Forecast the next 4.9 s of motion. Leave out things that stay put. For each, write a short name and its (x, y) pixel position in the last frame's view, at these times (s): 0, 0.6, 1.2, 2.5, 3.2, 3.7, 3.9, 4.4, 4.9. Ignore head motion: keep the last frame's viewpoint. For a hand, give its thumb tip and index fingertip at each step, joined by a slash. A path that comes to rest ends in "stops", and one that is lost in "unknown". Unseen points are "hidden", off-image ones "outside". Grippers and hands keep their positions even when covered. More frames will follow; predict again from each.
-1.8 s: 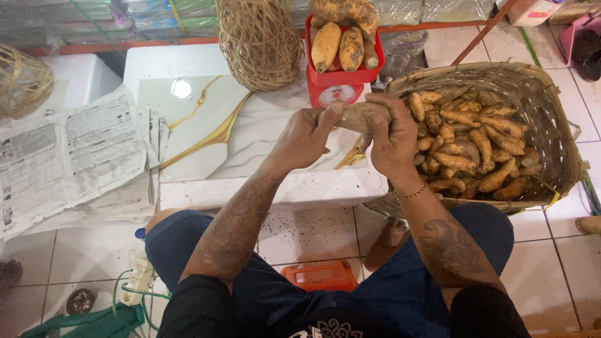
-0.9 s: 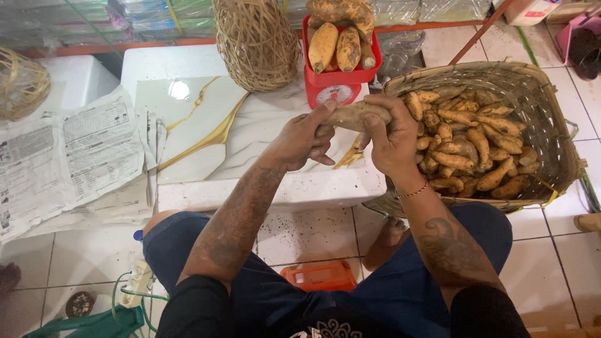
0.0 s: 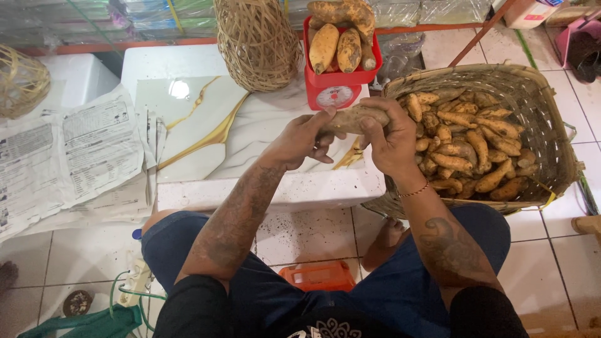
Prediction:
left hand: (337, 108)/(337, 137) (342, 110)/(342, 137) (339, 105)/(340, 133) (340, 114)/(338, 135) (335, 106)/(335, 136) (336, 108)/(341, 133) (337, 113)/(338, 134) (326, 107)/(330, 127) (325, 102)/(332, 127)
right hand: (369, 116)/(366, 100) (370, 116)/(366, 101) (368, 115)/(362, 104) (369, 114)/(362, 103) (356, 121)/(353, 108) (387, 106)/(365, 102) (364, 111)/(358, 106) (383, 113)/(359, 106) (395, 114)/(369, 101)

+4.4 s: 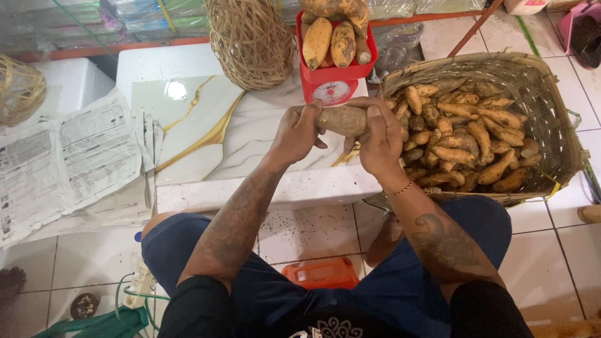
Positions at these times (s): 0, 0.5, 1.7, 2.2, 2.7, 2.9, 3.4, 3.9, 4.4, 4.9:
large dusty brown sweet potato: (344, 120) (345, 114) (346, 110) (349, 107) (343, 114) (344, 112) (345, 114) (346, 116) (359, 105) (356, 3)
left hand: (320, 104)/(325, 124) (319, 98)/(327, 124) (345, 119)/(336, 101) (336, 123)/(329, 106) (312, 91)/(311, 126) (315, 96)/(318, 129) (312, 89)/(309, 124) (312, 101)/(313, 131) (299, 99)/(326, 111) (319, 200)/(314, 186)
right hand: (378, 108)/(353, 101) (390, 108)/(363, 96) (368, 107)/(359, 84) (372, 109)/(367, 86) (356, 122)/(356, 97) (356, 116)/(352, 92) (355, 121)/(356, 98) (356, 112)/(350, 93) (357, 118)/(360, 89) (357, 8)/outside

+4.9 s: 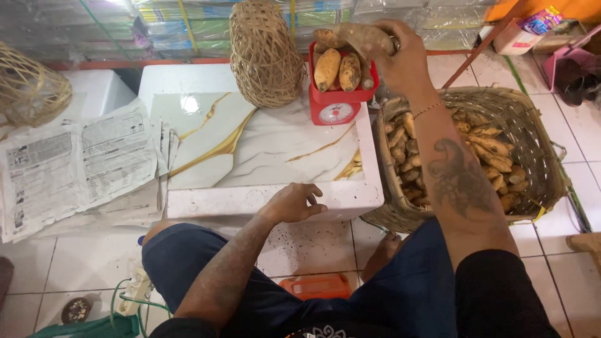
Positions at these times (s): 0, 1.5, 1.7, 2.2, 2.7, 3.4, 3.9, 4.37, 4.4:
large dusty brown sweet potato: (366, 40) (334, 64) stops
plump mottled orange sweet potato: hidden hidden hidden hidden hidden (427, 130) (433, 145) stops
left hand: (325, 209)/(320, 197) (339, 228)/(339, 209) (330, 251)/(330, 228) (335, 253)/(333, 232) (327, 251)/(325, 230) (324, 253)/(319, 235) (319, 257)/(318, 239) (315, 262)/(317, 242) (315, 263)/(317, 243)
right hand: (366, 44)/(372, 26) (452, 109)/(442, 114) (435, 126)/(452, 126) (404, 165)/(414, 165) (392, 178)/(396, 178) (424, 166)/(430, 165) (401, 189)/(393, 174) (422, 189)/(428, 185) (423, 185)/(434, 180)

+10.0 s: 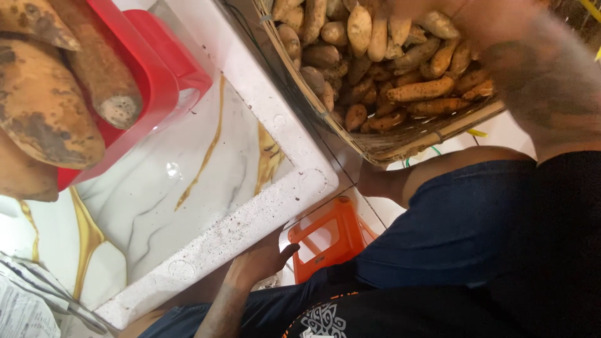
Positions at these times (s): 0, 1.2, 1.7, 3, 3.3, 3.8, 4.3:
small greyish sweet potato: hidden hidden hidden hidden hidden (375, 79) (390, 65)
right hand: (389, 49)/(397, 41) (354, 103)/(346, 97) (355, 82)/(350, 88) (344, 83)/(340, 81) (354, 103)/(353, 87) (360, 73)/(365, 72) (359, 70)/(356, 71)

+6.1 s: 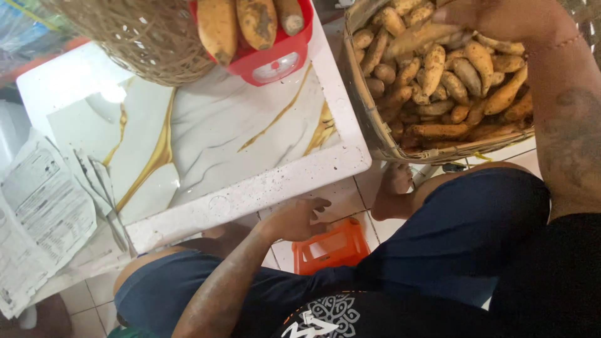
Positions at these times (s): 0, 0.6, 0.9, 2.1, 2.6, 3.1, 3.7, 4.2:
pale tan sweet potato: hidden (285, 132) (279, 146) (262, 164) (264, 164) (265, 182) (280, 178) (276, 160)
left hand: (331, 226)/(328, 201) (296, 172)/(294, 156) (289, 174)/(289, 159) (280, 169)/(259, 153) (256, 164)/(244, 161) (295, 195)/(281, 165) (299, 194)/(301, 185) (289, 183)/(289, 176)

